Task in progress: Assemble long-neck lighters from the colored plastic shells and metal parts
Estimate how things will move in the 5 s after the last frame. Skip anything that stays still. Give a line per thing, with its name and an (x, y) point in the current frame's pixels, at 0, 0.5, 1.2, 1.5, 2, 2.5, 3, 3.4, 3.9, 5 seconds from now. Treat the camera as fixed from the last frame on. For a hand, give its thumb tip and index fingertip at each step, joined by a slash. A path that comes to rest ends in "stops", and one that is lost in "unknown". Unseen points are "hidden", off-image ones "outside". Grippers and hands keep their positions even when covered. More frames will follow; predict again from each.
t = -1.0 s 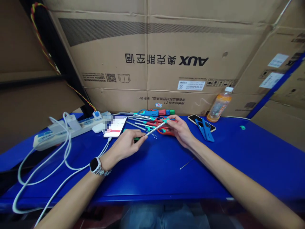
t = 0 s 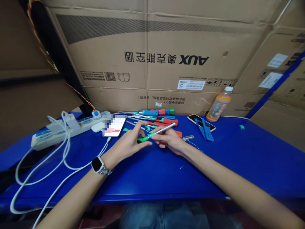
green long-neck lighter: (150, 136) (150, 138) (159, 123) (155, 126) (159, 125) (150, 148) (156, 148) (147, 149) stops
small purple-handled screwdriver: (183, 167) (183, 167) (183, 167) (183, 167) (183, 167) (183, 167) (183, 167) (192, 157) (170, 134) (161, 124)
left hand: (152, 142)/(150, 128) (153, 143)/(153, 126) (146, 122)/(147, 122) (143, 140)/(135, 146) (149, 126)/(145, 135) (153, 152)/(153, 145) (166, 149)/(165, 147) (186, 152)/(182, 151) (162, 135)/(165, 134) (151, 139)/(150, 136)
right hand: (151, 138)/(151, 135) (146, 142)/(148, 139) (158, 134)/(158, 135) (156, 137)/(159, 140) (164, 129)/(162, 134) (153, 155)/(154, 149) (190, 149)/(182, 147) (191, 157)/(190, 159) (169, 137)/(170, 137) (160, 120)/(161, 122)

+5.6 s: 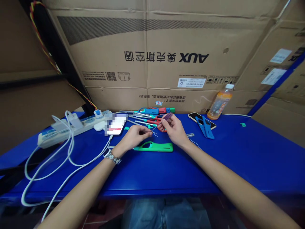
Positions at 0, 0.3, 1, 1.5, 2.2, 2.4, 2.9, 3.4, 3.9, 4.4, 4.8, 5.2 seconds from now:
small purple-handled screwdriver: (163, 120) (164, 120) (164, 119) (164, 118) (170, 118) (170, 118) (167, 125) (165, 124) (162, 125) stops
left hand: (154, 134)/(153, 136) (153, 134)/(152, 133) (153, 132)/(153, 133) (156, 135)/(157, 132) (156, 149)/(156, 142) (152, 147)/(152, 142) (158, 146)/(159, 141) (157, 145)/(157, 140) (156, 145)/(157, 139) (158, 125)/(158, 119) (162, 118)/(165, 118) (167, 117)/(165, 118)
right hand: (160, 119)/(162, 121) (162, 118)/(163, 119) (163, 117)/(165, 118) (163, 116)/(165, 118) (167, 114)/(169, 117) (166, 115)/(169, 118) (163, 120)/(166, 123) (160, 123)/(163, 125) (158, 124)/(161, 126) (154, 127)/(157, 127) (155, 126)/(153, 126) (151, 126)/(160, 127)

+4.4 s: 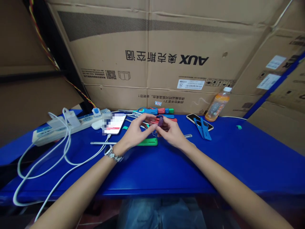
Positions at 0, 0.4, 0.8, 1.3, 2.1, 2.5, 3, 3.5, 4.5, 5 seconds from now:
green long-neck lighter: (140, 143) (140, 143) (140, 143) (140, 143) (140, 143) (140, 143) (140, 143) (123, 143) (154, 123) (156, 120)
small purple-handled screwdriver: (160, 124) (161, 124) (161, 125) (159, 125) (161, 124) (160, 124) (159, 124) (167, 125) (162, 150) (162, 150)
left hand: (158, 125)/(158, 119) (162, 118)/(165, 118) (167, 118)/(164, 118) (166, 118)/(162, 112) (164, 117)/(163, 118) (166, 117)/(162, 118) (154, 123)/(158, 119) (154, 144)/(158, 141) (152, 125)/(157, 120) (155, 123)/(157, 120)
right hand: (154, 127)/(157, 127) (154, 126)/(153, 126) (150, 126)/(159, 127) (151, 127)/(161, 128) (153, 126)/(160, 124) (152, 127)/(155, 129) (153, 127)/(158, 126) (161, 124)/(166, 126) (159, 127)/(157, 123) (162, 124)/(162, 121)

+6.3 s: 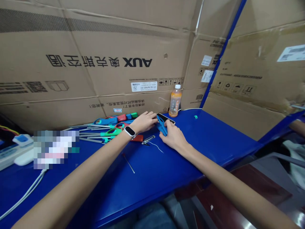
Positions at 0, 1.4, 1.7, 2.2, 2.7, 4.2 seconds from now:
blue plastic lighter shell half: (162, 129) (102, 161) (103, 161) (102, 167) (94, 169) (94, 169)
blue plastic lighter shell half: (162, 123) (99, 150) (90, 143) (118, 129) (106, 131) (117, 131)
small igniter with white wire: (111, 147) (111, 147) (111, 147) (111, 147) (111, 147) (99, 155)
left hand: (154, 125)/(156, 124) (91, 153)/(99, 146) (79, 148)/(86, 145) (93, 163)/(95, 163) (89, 146)/(96, 145) (89, 162)/(93, 161)
right hand: (162, 132)/(164, 127) (111, 141)/(113, 139) (112, 162)/(114, 155) (122, 132)/(119, 127) (114, 138)/(112, 132) (110, 151)/(107, 151)

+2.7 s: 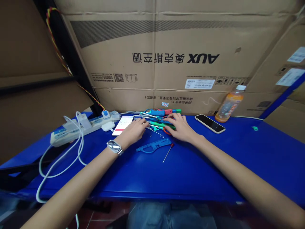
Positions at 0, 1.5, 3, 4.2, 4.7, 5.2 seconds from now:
blue plastic lighter shell half: (160, 119) (167, 122) stops
small igniter with white wire: (159, 134) (152, 137) (168, 134) (158, 134) (156, 140) (159, 133)
clear gas tank with thin tube: (197, 138) (197, 138) (194, 138) (165, 133) (166, 136) (167, 133)
left hand: (144, 128)/(148, 128) (148, 140)/(149, 141) (171, 136)/(171, 137) (162, 133)/(162, 132) (152, 143)/(154, 141) (157, 134)/(157, 136)
right hand: (165, 127)/(162, 121) (163, 137)/(159, 136) (197, 133)/(190, 133) (162, 135)/(160, 134) (163, 140)/(162, 138) (163, 138)/(162, 133)

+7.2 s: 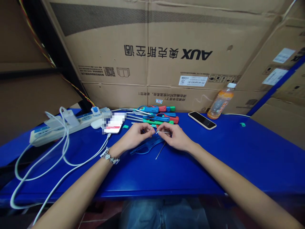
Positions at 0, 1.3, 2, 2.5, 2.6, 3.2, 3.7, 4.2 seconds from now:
small igniter with white wire: (153, 131) (154, 133) (152, 134) (152, 134) (152, 134) (152, 134) (152, 136) (150, 139)
left hand: (158, 132)/(154, 136) (158, 134)/(156, 137) (155, 136)/(154, 138) (155, 136)/(154, 139) (155, 136)/(154, 139) (155, 136)/(153, 140) (155, 140)/(153, 141) (151, 149)/(147, 139)

